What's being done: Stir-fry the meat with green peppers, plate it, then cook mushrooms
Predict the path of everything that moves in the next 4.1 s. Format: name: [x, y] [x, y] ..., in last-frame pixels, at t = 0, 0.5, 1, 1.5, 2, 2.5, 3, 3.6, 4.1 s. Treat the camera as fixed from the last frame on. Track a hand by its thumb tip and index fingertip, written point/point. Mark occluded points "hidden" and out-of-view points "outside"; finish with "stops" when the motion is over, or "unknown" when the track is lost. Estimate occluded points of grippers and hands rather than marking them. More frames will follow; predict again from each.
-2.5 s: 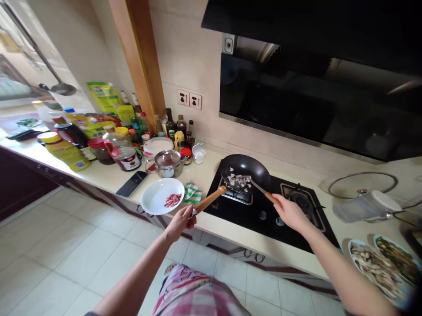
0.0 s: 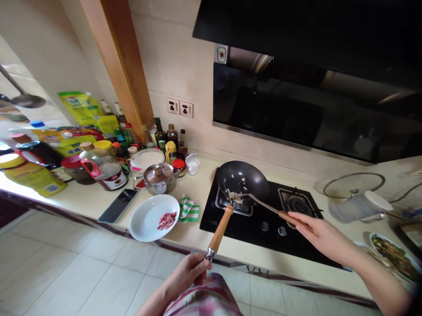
metal spatula with wooden handle: [270, 208] [266, 194] [255, 190] [252, 185] [256, 186] [261, 190] [266, 203] [270, 206] [269, 206]
green and white checked cloth: [189, 209] [189, 209] [189, 209] [189, 209] [189, 209] [189, 209] [190, 208] [189, 200] [189, 200]
left hand: [212, 257]/[209, 269] [211, 258]/[209, 270] [211, 258]/[209, 269] [212, 258]/[210, 269] [212, 258]/[210, 270] [213, 257]/[213, 271] [195, 215]/[193, 212] [220, 241]/[224, 254] unknown
right hand: [290, 219]/[281, 209] [284, 210]/[278, 201] [271, 203]/[265, 195] [266, 199]/[262, 192] [270, 200]/[265, 191] [276, 202]/[272, 195] [288, 216]/[281, 208] stops

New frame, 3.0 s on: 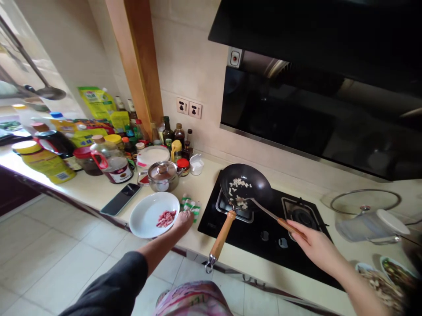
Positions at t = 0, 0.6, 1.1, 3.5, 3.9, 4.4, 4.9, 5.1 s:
black wok with wooden handle: [244, 187] [244, 186] hidden [236, 192] stops
metal spatula with wooden handle: [269, 212] [273, 215] [272, 215] [265, 200] [267, 205] [271, 217] [269, 214] [263, 200]
left hand: [195, 217]/[193, 213] [217, 247]/[221, 260] unknown
right hand: [291, 229]/[284, 219] [294, 233]/[286, 222] [293, 231]/[285, 220] [274, 214]/[270, 206] [283, 220]/[279, 211] [296, 233]/[290, 224] [293, 230]/[286, 221] [281, 217]/[276, 210]

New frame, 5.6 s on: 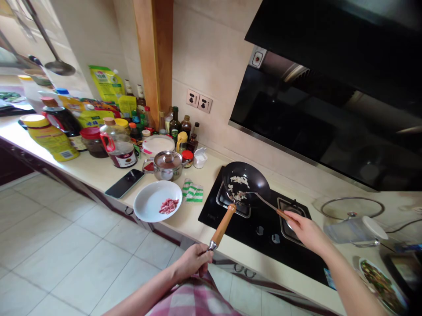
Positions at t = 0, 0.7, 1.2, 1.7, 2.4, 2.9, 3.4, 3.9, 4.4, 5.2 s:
metal spatula with wooden handle: [270, 205] [262, 194] [269, 207] [272, 209] [268, 209] [269, 208] [260, 201] [259, 194] [257, 191] [270, 206]
right hand: [291, 219]/[285, 212] [273, 208]/[270, 202] [289, 223]/[283, 215] [295, 226]/[288, 217] [288, 223]/[281, 215] [292, 224]/[284, 216] [278, 217]/[273, 209] [272, 209]/[268, 201] [267, 205]/[263, 198] [290, 220]/[284, 213]

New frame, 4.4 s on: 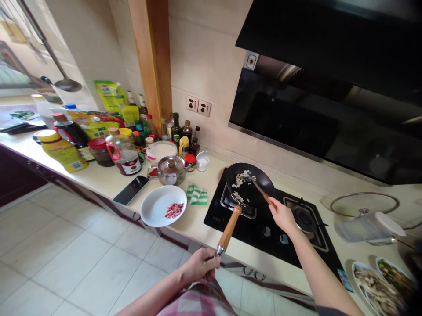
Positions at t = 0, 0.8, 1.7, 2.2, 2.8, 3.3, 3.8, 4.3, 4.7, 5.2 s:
metal spatula with wooden handle: [261, 190] [275, 205] [270, 190] [261, 187] [259, 207] [266, 187] [268, 197] [261, 194] [265, 197] [270, 190]
right hand: [272, 205]/[268, 198] [296, 219]/[289, 212] [290, 205]/[285, 203] [269, 194]/[267, 191] [277, 227]/[266, 225] [280, 190]/[277, 188] [281, 202]/[282, 201] [281, 200]/[280, 200] [286, 201]/[285, 201] [281, 190]/[279, 190]

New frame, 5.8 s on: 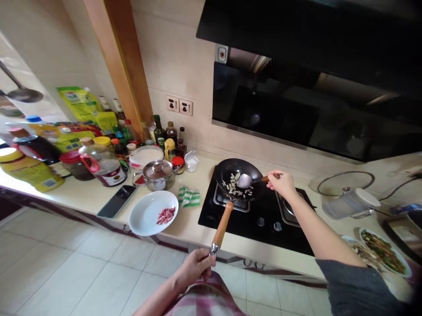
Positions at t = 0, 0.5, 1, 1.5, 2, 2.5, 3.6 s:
metal spatula with wooden handle: [258, 180] [251, 186] [259, 186] [257, 176] [250, 198] [258, 180] [260, 185]
right hand: [268, 175]/[267, 175] [268, 185]/[266, 183] [275, 185]/[274, 183] [261, 177]/[258, 176] [269, 214]/[260, 214] [273, 176]/[270, 176] [278, 196]/[272, 190]

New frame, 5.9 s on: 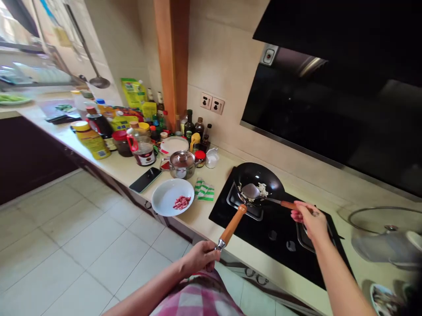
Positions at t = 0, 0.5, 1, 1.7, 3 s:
metal spatula with wooden handle: [274, 200] [289, 194] [278, 184] [280, 194] hidden
right hand: [294, 203]/[294, 201] [301, 200]/[297, 197] [292, 189]/[290, 187] [295, 209]/[291, 206] unknown

